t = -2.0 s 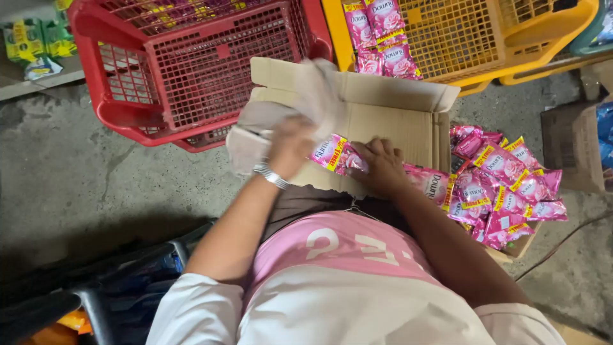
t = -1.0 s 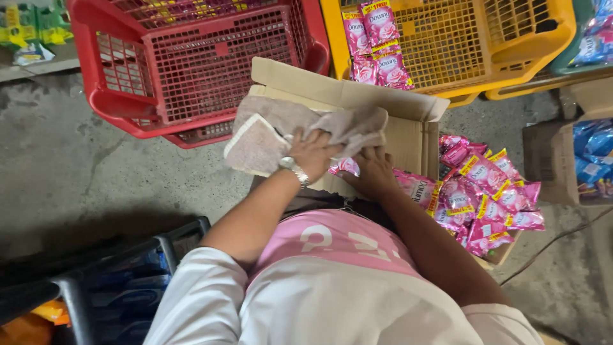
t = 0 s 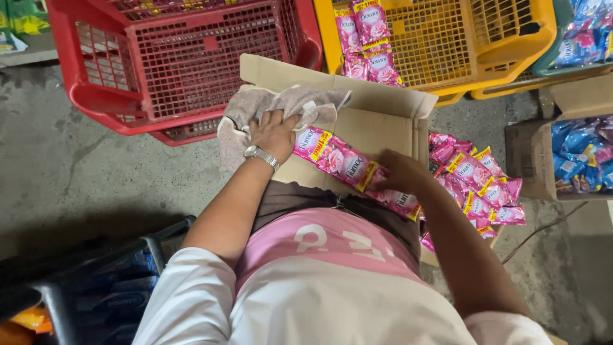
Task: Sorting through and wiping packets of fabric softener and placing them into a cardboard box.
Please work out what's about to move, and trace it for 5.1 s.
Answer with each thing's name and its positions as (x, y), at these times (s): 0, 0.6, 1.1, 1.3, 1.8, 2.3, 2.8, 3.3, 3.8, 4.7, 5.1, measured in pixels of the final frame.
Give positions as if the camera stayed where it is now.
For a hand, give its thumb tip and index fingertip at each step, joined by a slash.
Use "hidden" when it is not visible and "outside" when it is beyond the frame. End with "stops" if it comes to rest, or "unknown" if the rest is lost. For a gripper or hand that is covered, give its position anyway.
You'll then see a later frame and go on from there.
beige cloth towel: (273, 111) (273, 107) (273, 105) (273, 106) (261, 111) (268, 112) (279, 114) (279, 116) (264, 119) (265, 112) (264, 107)
strip of pink Downy sachets: (351, 168) (352, 165) (376, 146) (410, 116) (350, 139) (368, 145) (384, 164) (415, 184) (371, 144) (347, 154) (346, 162)
left hand: (290, 132)/(297, 120) (291, 130)/(299, 117) (290, 131)/(297, 116) (287, 129)/(294, 112) (289, 132)/(297, 119) (291, 132)/(298, 119) (298, 141)/(308, 130) (296, 147)/(305, 132) (296, 148)/(305, 131) (293, 145)/(298, 135) (276, 134)/(285, 120)
right hand: (371, 188)/(377, 164) (404, 203)/(415, 183) (452, 152)/(452, 158) (479, 100)/(477, 116) (403, 201)/(397, 191) (404, 206)/(397, 198) (394, 231)/(394, 218) (476, 192)/(475, 190) (463, 174)/(481, 196) (347, 191)/(344, 145) (349, 189)/(344, 164)

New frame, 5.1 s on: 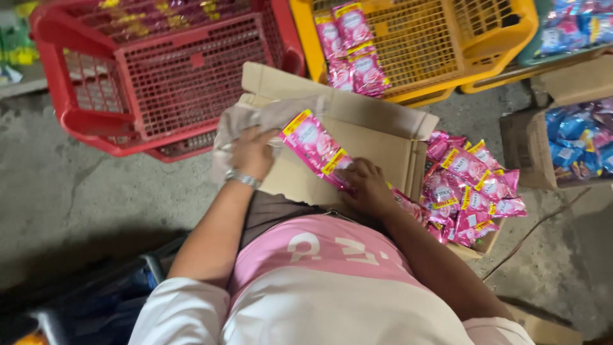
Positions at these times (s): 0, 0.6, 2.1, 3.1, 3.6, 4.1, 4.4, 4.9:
beige cloth towel: (255, 121) (284, 145) (266, 120) (296, 148) (280, 129) (299, 141) (286, 133) (291, 142)
strip of pink Downy sachets: (339, 171) (343, 184) (350, 174) (359, 190) (349, 170) (370, 192) (348, 171) (371, 189)
left hand: (268, 146)/(277, 132) (323, 184)/(326, 171) (283, 145)/(285, 130) (342, 192)/(341, 177) (309, 157)/(314, 142) (354, 188)/(359, 177) (325, 165)/(329, 151) (356, 183)/(365, 177)
right hand: (343, 198)/(337, 173) (340, 197)/(338, 178) (352, 196)/(370, 164) (351, 197)/(365, 178) (372, 206)/(389, 177) (368, 203)/(388, 177) (367, 203)/(387, 174) (374, 205)/(394, 179)

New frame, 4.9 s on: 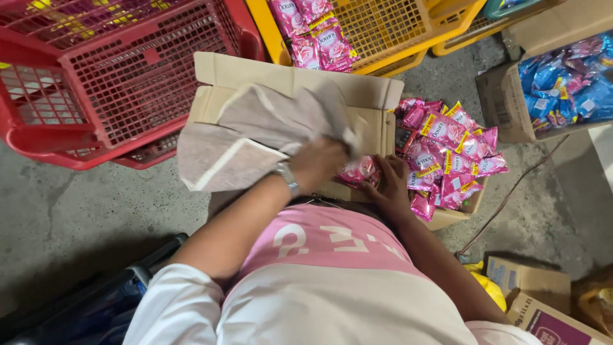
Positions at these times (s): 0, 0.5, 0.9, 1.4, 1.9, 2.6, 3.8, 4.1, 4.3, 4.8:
beige cloth towel: (266, 132) (279, 128) (284, 137) (261, 127) (243, 116) (222, 103) stops
strip of pink Downy sachets: (354, 171) (337, 161) (244, 99) (315, 149) (309, 142) (307, 143) (329, 149) (316, 147) (312, 148) (310, 151)
left hand: (339, 166)/(347, 159) (329, 162)/(334, 147) (351, 185)/(359, 175) (305, 148)/(308, 133) (280, 133)/(279, 119) (244, 127)/(242, 114) stops
right hand: (359, 187)/(376, 158) (359, 187)/(377, 158) (364, 187)/(376, 160) (358, 185)/(376, 156) (357, 186)/(375, 157) (366, 184)/(378, 164) (378, 169)/(398, 136) (315, 163)/(330, 125) (310, 164)/(320, 125) (308, 169)/(318, 130)

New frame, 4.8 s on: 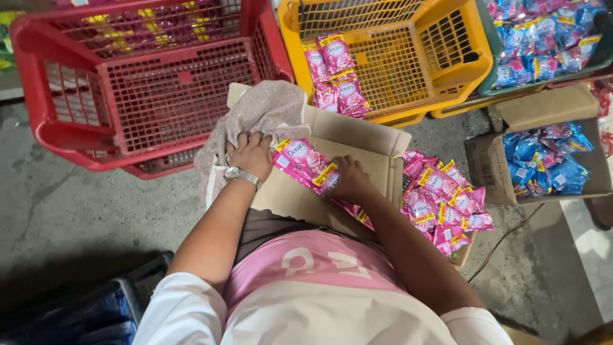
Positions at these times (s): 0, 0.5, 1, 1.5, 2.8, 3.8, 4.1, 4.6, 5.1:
beige cloth towel: (249, 127) (248, 127) (248, 128) (271, 152) (266, 150) (241, 138) (245, 134) (250, 135) (249, 136)
strip of pink Downy sachets: (326, 180) (330, 186) (327, 184) (333, 189) (331, 184) (331, 185) (325, 180) (321, 181) (332, 194)
left hand: (270, 151)/(269, 140) (270, 150)/(268, 140) (266, 149)/(267, 137) (325, 185)/(332, 175) (315, 179)/(316, 174) (272, 159)/(272, 145) (275, 160)/(278, 145) (275, 160)/(284, 148) (272, 158)/(283, 148)
right hand: (323, 197)/(334, 162) (331, 203)/(334, 167) (318, 199)/(328, 162) (318, 195)/(333, 175) (322, 192)/(337, 168) (320, 193)/(327, 165) (315, 188)/(331, 152) (307, 187)/(320, 158) (312, 174)/(323, 161)

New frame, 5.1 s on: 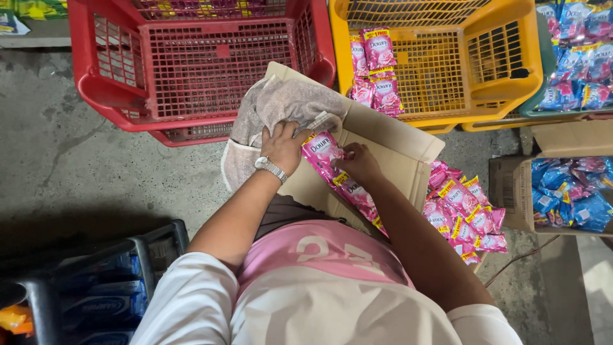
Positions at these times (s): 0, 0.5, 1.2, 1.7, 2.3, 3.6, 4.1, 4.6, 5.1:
strip of pink Downy sachets: (349, 188) (350, 189) (355, 191) (360, 193) (356, 188) (356, 181) (355, 180) (366, 182) (369, 182)
left hand: (297, 142)/(309, 134) (297, 141)/(309, 135) (299, 142)/(310, 131) (308, 145)/(312, 137) (302, 151)/(309, 143) (306, 145)/(310, 144) (303, 149)/(302, 147) stops
right hand: (333, 165)/(345, 154) (332, 167)/(337, 157) (344, 169)/(339, 160) (346, 171)/(347, 161) (347, 167)/(343, 149) (322, 181)/(340, 147) (359, 170)/(376, 143) (442, 219)/(433, 225) (423, 223)/(433, 218)

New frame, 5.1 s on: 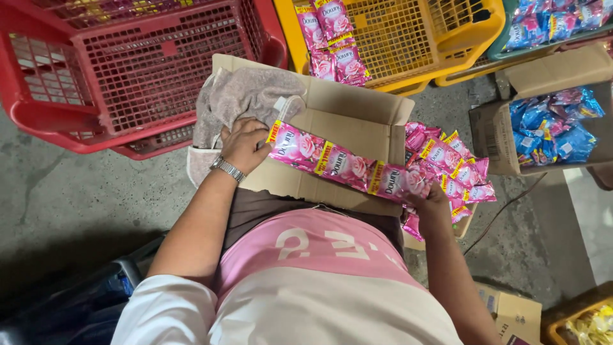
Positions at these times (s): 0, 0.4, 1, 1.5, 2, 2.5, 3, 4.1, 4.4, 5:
strip of pink Downy sachets: (345, 165) (346, 164) (350, 162) (372, 171) (360, 162) (357, 163) (346, 166) (342, 176) (338, 174) (342, 185)
right hand: (405, 196)/(413, 189) (407, 176)/(416, 169) (397, 175)/(405, 172) (415, 188)/(420, 175) (363, 181)/(374, 158) (353, 189)/(364, 147) (346, 197)/(351, 148) (347, 202)/(350, 161) (335, 194)/(348, 157) (344, 193)/(354, 166)

